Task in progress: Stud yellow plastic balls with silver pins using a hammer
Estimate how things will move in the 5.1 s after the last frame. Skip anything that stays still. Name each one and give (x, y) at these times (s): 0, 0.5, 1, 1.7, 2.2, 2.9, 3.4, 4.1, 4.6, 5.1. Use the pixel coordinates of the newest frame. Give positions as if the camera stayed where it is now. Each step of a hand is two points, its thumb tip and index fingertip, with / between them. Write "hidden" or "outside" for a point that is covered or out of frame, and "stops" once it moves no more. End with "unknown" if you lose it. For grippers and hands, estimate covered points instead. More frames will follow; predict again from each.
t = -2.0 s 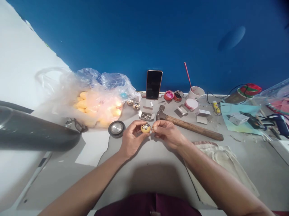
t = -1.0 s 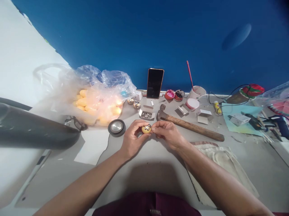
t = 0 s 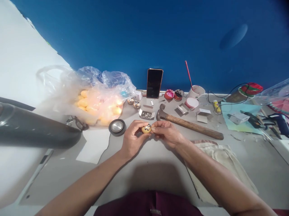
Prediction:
yellow ball studded with silver pins: (146, 128) (147, 128) (147, 130) (147, 130) (147, 129) (144, 126) (140, 123) (141, 125) stops
claw hammer with wooden handle: (188, 124) (188, 124) (188, 124) (188, 124) (188, 124) (189, 125) (188, 128) (180, 133) (179, 128) (181, 131)
left hand: (151, 133)/(149, 125) (149, 131)/(149, 127) (149, 131)/(149, 128) (152, 134)/(149, 127) (151, 132)/(147, 128) (147, 127)/(148, 121) (145, 127)/(143, 119) (150, 128)/(145, 120) stops
right hand: (151, 129)/(153, 131) (149, 130)/(151, 131) (150, 131)/(152, 131) (151, 134)/(153, 134) (151, 132)/(152, 131) (168, 119)/(168, 115) (168, 116)/(170, 117) (157, 128)/(162, 126) (159, 126)/(160, 122) (158, 127)/(163, 126)

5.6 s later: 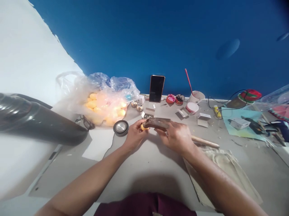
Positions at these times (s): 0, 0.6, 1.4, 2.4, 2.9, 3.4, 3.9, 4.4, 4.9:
yellow ball studded with silver pins: (144, 127) (145, 128) (146, 126) (148, 127) (147, 124) (146, 127) (140, 123) stops
claw hammer with wooden handle: (182, 134) (182, 135) (181, 132) (182, 130) (190, 128) (195, 127) (190, 131) (188, 130) (188, 130)
left hand: (151, 129)/(150, 124) (151, 130)/(149, 125) (152, 130)/(149, 123) (153, 130)/(151, 123) (146, 124)/(149, 120) (146, 127)/(150, 121) (144, 122)/(142, 118) (144, 123)/(143, 120) (145, 124)/(144, 120)
right hand: (159, 127)/(163, 125) (159, 128)/(162, 126) (159, 128)/(161, 123) (163, 124)/(164, 121) (167, 118)/(171, 117) (169, 120)/(169, 118) (168, 123)/(169, 120) (148, 118)/(149, 119) (149, 117)/(149, 116)

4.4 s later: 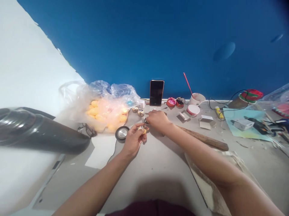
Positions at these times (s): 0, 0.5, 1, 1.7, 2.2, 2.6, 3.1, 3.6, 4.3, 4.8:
yellow ball studded with silver pins: (142, 130) (143, 129) (143, 130) (143, 129) (148, 130) stops
small silver pin: hidden hidden hidden (149, 122) (155, 132) (155, 130) (155, 132) (154, 132) stops
left hand: (145, 128)/(144, 125) (146, 129)/(145, 125) (147, 129)/(146, 125) (147, 129)/(146, 124) (150, 132)/(150, 124) (149, 132)/(150, 124) (152, 134)/(150, 127) (154, 135)/(150, 128) (154, 137)/(150, 129) (153, 136)/(148, 130)
right hand: (150, 122)/(150, 123) (150, 121)/(150, 120) (149, 120)/(149, 119) (149, 124)/(150, 126) (155, 131)/(156, 131) (156, 130)/(157, 131) (154, 132)/(156, 133) (153, 132)/(155, 134) (154, 133)/(156, 135) (154, 133)/(156, 136)

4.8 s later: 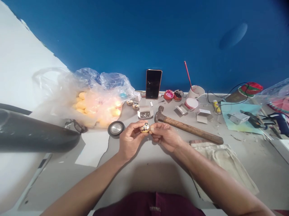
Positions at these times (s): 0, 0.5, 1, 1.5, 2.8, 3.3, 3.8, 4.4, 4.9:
claw hammer with wooden handle: (187, 128) (187, 128) (187, 128) (187, 128) (179, 129) stops
right hand: (150, 129)/(153, 133) (150, 132)/(151, 133) (149, 131)/(156, 133) (149, 132)/(154, 133) (157, 126)/(159, 121) (156, 126)/(159, 122) stops

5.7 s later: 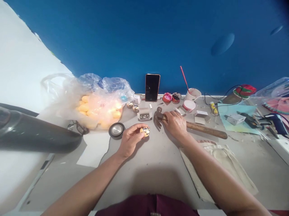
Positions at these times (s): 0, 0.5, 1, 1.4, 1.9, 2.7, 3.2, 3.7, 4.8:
yellow ball studded with silver pins: (144, 131) (141, 127) (140, 127) (140, 127) (140, 128) (140, 126) (141, 126) stops
small silver pin: hidden hidden hidden hidden hidden (157, 118) (153, 122) (147, 126) (147, 127)
left hand: (145, 132)/(147, 127) (141, 126)/(142, 123) (145, 129)/(143, 121) (146, 129)/(144, 122) (146, 130)/(144, 123) (146, 129)/(143, 121) (146, 129)/(144, 121) (146, 129)/(145, 122) (146, 131)/(144, 123)
right hand: (165, 120)/(164, 117) (164, 120)/(164, 117) (147, 115)/(148, 116) (146, 114)/(145, 113) (146, 115)/(147, 114) (155, 116)/(158, 121) (154, 121)/(154, 122) (147, 127)/(148, 129) (146, 129)/(148, 129)

